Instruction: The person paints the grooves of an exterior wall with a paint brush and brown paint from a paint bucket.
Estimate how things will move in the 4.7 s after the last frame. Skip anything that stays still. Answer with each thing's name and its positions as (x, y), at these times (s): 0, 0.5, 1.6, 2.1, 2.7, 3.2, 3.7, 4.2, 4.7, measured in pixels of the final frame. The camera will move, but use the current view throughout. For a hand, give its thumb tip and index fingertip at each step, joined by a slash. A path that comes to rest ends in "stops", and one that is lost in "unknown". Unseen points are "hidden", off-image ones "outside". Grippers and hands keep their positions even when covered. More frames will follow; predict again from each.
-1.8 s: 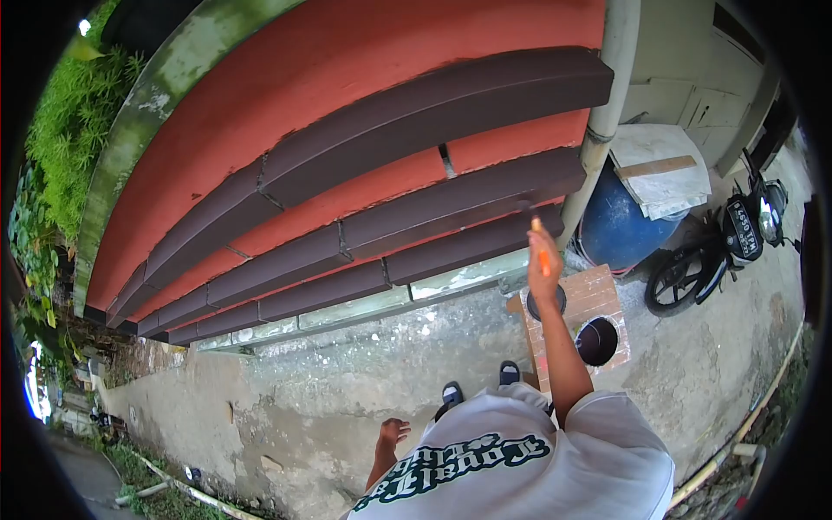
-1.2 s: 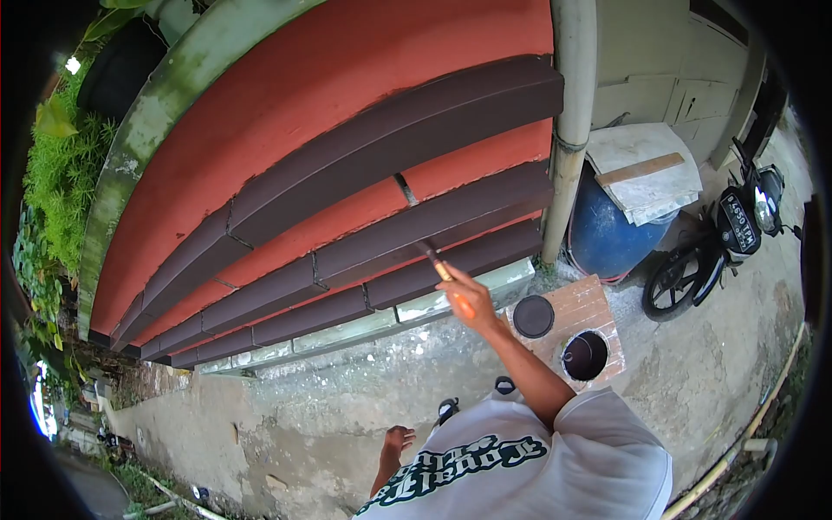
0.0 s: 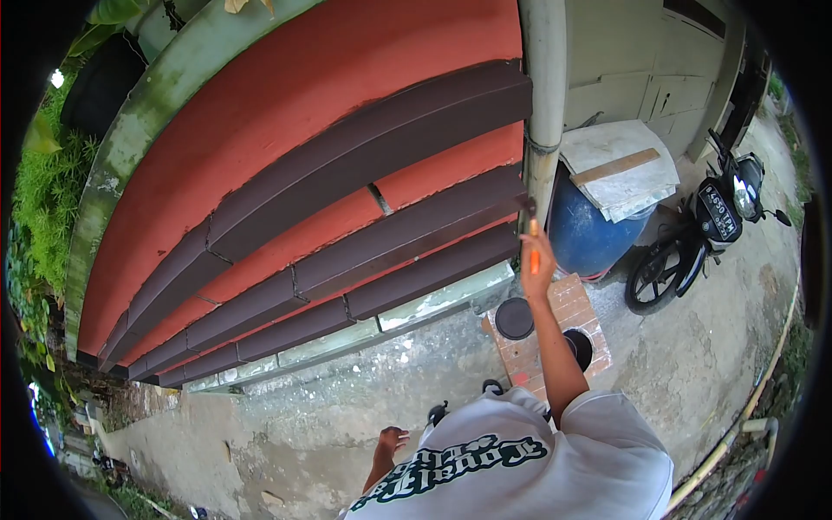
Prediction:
paint brush with orange handle: (533, 231) (385, 303) (331, 312) (300, 333) (378, 304) (319, 326) (506, 248) (447, 268) (505, 246)
left hand: (398, 430)/(404, 428) (396, 434)/(400, 431) (358, 473)/(364, 471) (339, 470)/(344, 468) (343, 476)/(348, 474) (359, 475)/(363, 474) (353, 441)/(358, 440) (376, 443)/(381, 440) (398, 419)/(404, 418)
right hand: (529, 244)/(524, 237) (391, 323)/(383, 318) (335, 323)/(328, 321) (301, 343)/(297, 341) (374, 310)/(370, 305) (324, 338)/(319, 335) (501, 257)/(498, 250) (441, 283)/(437, 276) (505, 255)/(501, 251)

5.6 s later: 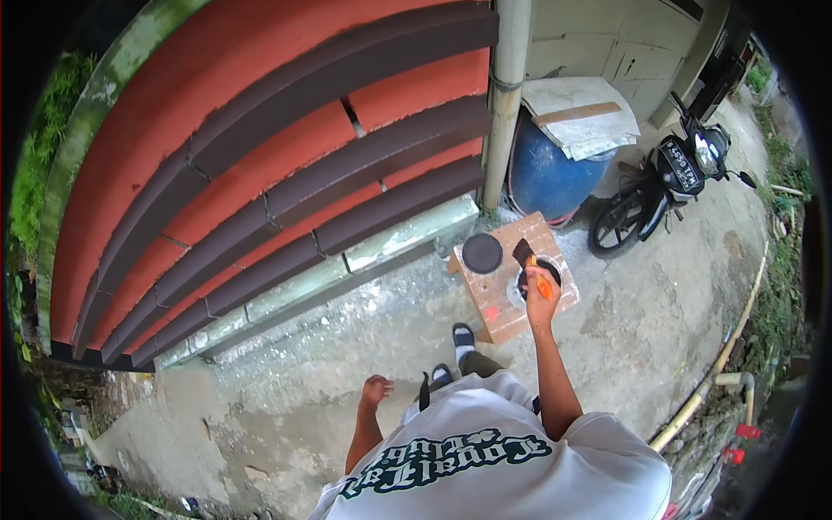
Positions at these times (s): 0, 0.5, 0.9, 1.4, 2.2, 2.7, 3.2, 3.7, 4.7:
paint brush with orange handle: (533, 266) (565, 330) (568, 297) (540, 281) (572, 282) (510, 204) (274, 185) (287, 157) (277, 170)
left hand: (385, 379)/(388, 381) (393, 431)/(397, 431) (398, 412)/(401, 412) (443, 450)/(447, 454) (438, 436)/(445, 438) (393, 409)/(398, 406) (329, 396)/(332, 394) (333, 397)/(339, 395) (334, 391)/(338, 388)
right hand: (532, 273)/(529, 270) (563, 329)/(564, 324) (564, 293)/(561, 290) (536, 280)/(536, 278) (573, 279)/(571, 277) (517, 197)/(510, 197) (270, 177)/(273, 178) (281, 163)/(290, 158) (271, 172)/(274, 174)

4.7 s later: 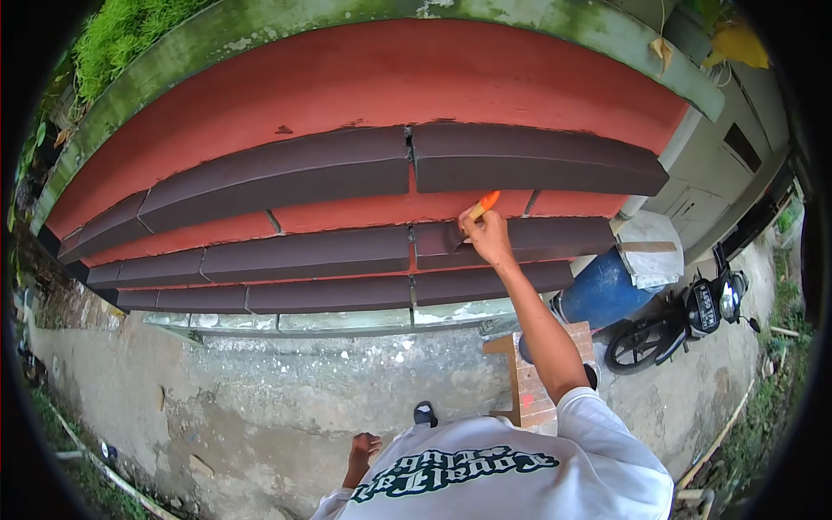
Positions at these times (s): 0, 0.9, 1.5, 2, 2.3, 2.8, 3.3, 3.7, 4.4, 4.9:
paint brush with orange handle: (472, 218) (545, 212) (545, 206) (612, 209) (564, 206) (621, 211) (602, 217) (605, 213) (559, 211) (453, 214)
left hand: (374, 438)/(377, 436) (396, 438)/(399, 437) (415, 410)/(417, 409) (435, 417)/(435, 418) (440, 413)/(441, 413) (436, 417)/(438, 417) (438, 413)/(441, 413) (426, 414)/(429, 413) (388, 420)/(392, 420) (369, 419)/(372, 419)
right hand: (467, 218)/(464, 220) (536, 211)/(536, 213) (545, 210)/(544, 209) (613, 211)/(614, 209) (563, 207)/(562, 208) (622, 215)/(623, 209) (597, 217)/(594, 221) (606, 219)/(610, 209) (553, 211)/(554, 213) (445, 211)/(448, 212)

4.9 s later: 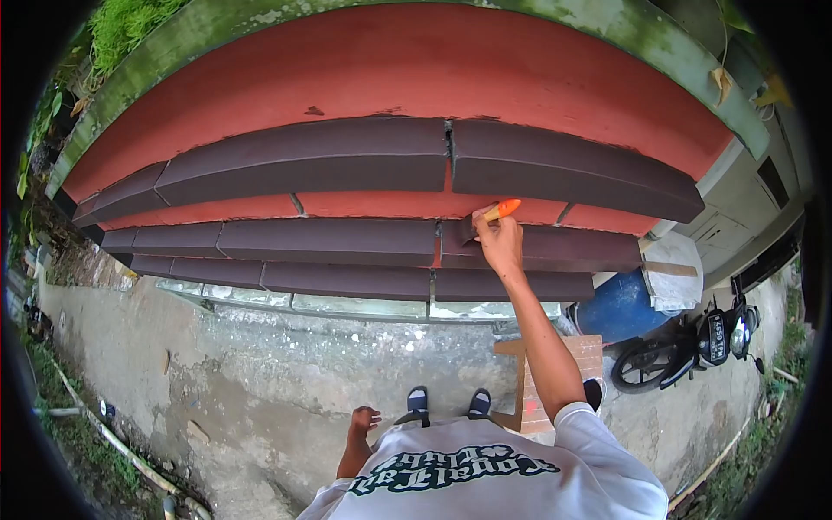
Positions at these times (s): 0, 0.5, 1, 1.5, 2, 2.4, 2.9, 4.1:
paint brush with orange handle: (486, 217) (481, 224) (494, 219) (486, 217) (476, 218) (551, 219) (485, 211) (629, 236)
left hand: (372, 409)/(375, 409) (363, 414)/(367, 413) (360, 414)/(364, 413) (358, 413)/(361, 412) (357, 418)/(362, 418) (356, 415)/(361, 415) (366, 417)/(370, 417) (423, 417)/(420, 416)
right hand: (478, 214)/(481, 214) (475, 218)/(473, 221) (486, 217)/(486, 218) (478, 213)/(478, 216) (473, 214)/(474, 217) (541, 219)/(546, 219) (482, 207)/(486, 211) (622, 236)/(622, 240)

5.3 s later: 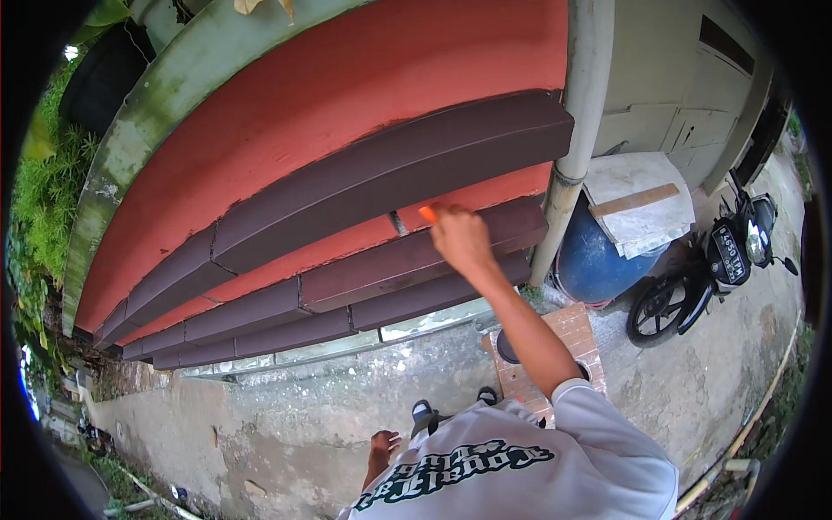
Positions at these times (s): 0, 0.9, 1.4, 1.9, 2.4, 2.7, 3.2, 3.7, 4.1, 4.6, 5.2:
paint brush with orange handle: (434, 220) (445, 212) (567, 182) (470, 216) (556, 191) (417, 221) (468, 209) (326, 262) (345, 275) (288, 307) (371, 273)
left hand: (388, 432)/(393, 431) (394, 432)/(398, 431) (395, 429)/(399, 429) (394, 426)/(399, 426) (392, 426)/(398, 425) (381, 431)/(386, 430) (355, 426)/(359, 425) (338, 432)/(343, 430) (328, 436)/(333, 434) stops
right hand: (438, 221)/(439, 210) (448, 215)/(452, 207) (557, 184)/(564, 184) (462, 220)/(468, 218) (547, 194)/(555, 193) (415, 228)/(423, 225) (452, 209)/(463, 210) (321, 265)/(327, 256) (342, 279)/(340, 273) (284, 307)/(282, 301) (366, 272)/(366, 266)

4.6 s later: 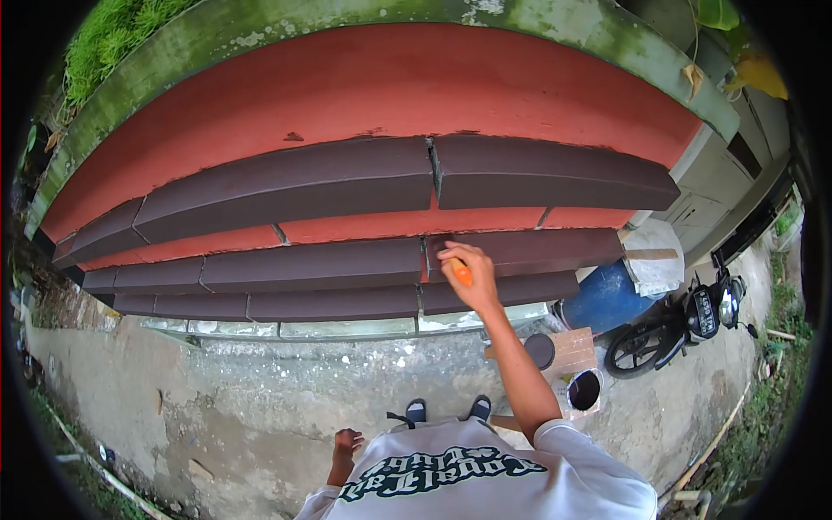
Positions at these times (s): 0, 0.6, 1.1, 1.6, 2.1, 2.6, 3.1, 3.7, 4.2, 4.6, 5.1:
paint brush with orange handle: (454, 264) (546, 251) (478, 255) (609, 248) (580, 255) (637, 243) (637, 230) (562, 227) (511, 238) (499, 229) (514, 224)
left hand: (353, 431)/(357, 430) (354, 426)/(356, 425) (375, 420)/(378, 419) (402, 409)/(404, 408) (433, 412)/(434, 411) (440, 417)/(442, 416) (423, 430)/(425, 428) (391, 442)/(395, 439) (363, 425)/(366, 424) (358, 431)/(361, 429) (353, 432)/(356, 431)
right hand: (447, 263)/(445, 256) (542, 249)/(541, 244) (473, 255)/(472, 243) (605, 242)/(603, 236) (577, 250)/(576, 242) (635, 238)/(633, 234) (634, 228)/(637, 231) (553, 227)/(562, 229) (496, 236)/(497, 238) (497, 235)/(507, 234) (499, 226)/(505, 229)

